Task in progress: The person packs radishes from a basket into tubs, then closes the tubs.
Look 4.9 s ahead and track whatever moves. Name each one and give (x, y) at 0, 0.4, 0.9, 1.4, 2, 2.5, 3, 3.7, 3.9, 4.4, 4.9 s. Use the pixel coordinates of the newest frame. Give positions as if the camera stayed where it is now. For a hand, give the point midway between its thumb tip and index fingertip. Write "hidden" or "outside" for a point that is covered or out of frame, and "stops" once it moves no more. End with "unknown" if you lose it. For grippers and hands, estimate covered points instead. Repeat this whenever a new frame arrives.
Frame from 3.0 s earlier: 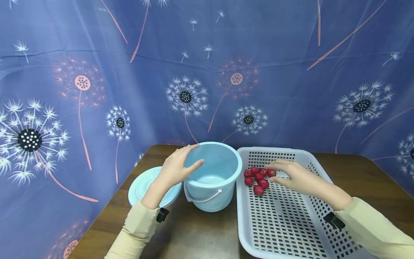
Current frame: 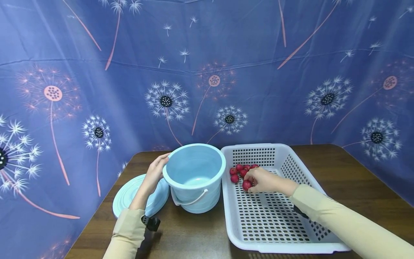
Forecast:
red radish: (247, 185) (250, 180) (245, 165) (233, 155) (215, 150) (201, 153) (193, 156) (193, 178) hidden hidden hidden
right hand: (252, 188) (254, 183) (249, 168) (238, 156) (218, 151) (204, 155) (196, 158) stops

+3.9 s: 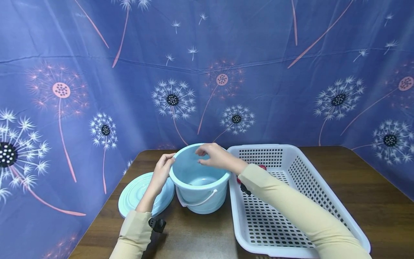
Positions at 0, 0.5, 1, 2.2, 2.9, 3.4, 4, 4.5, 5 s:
right hand: (200, 159) (199, 159) (200, 157) (236, 154) (254, 160) (259, 167) (259, 177) (258, 180) (260, 185)

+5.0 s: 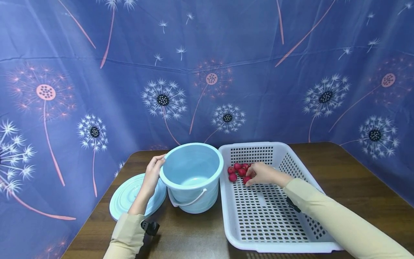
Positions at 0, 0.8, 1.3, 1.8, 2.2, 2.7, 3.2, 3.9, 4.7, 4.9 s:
red radish: (247, 180) (249, 178) (250, 169) (249, 164) (243, 160) (234, 151) (221, 145) (203, 148) (189, 154) (189, 156)
right hand: (251, 183) (253, 182) (254, 173) (253, 166) (247, 162) (237, 153) (224, 146) (206, 150) (191, 157) (191, 158)

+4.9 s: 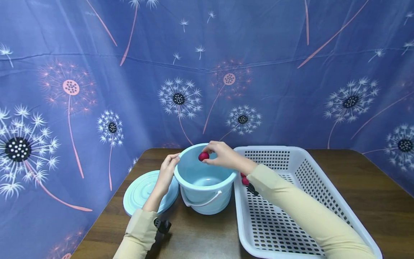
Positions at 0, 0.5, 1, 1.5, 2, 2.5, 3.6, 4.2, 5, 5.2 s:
red radish: (204, 156) (204, 172) hidden hidden hidden hidden hidden hidden hidden hidden
right hand: (205, 159) (205, 161) (206, 161) (206, 160) (214, 155) (234, 151) (256, 163) (252, 174) (249, 181) (250, 182)

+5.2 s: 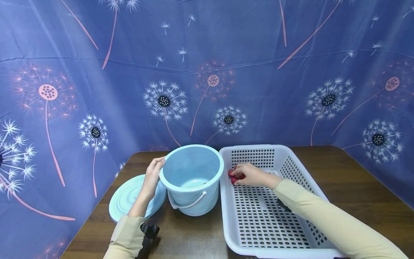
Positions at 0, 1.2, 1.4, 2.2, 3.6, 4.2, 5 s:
red radish: (234, 180) (235, 179) (235, 177) (236, 164) (210, 149) (197, 153) (178, 158)
right hand: (237, 181) (239, 182) (240, 180) (240, 166) (216, 151) (205, 156) (190, 163)

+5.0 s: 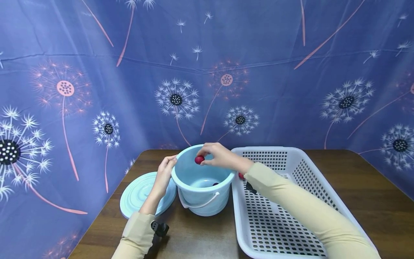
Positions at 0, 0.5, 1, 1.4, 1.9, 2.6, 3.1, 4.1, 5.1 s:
red radish: (199, 159) (200, 186) stops
right hand: (202, 163) (200, 162) (201, 161) (200, 163) (201, 161) (227, 154) (243, 155) (253, 168) (258, 180)

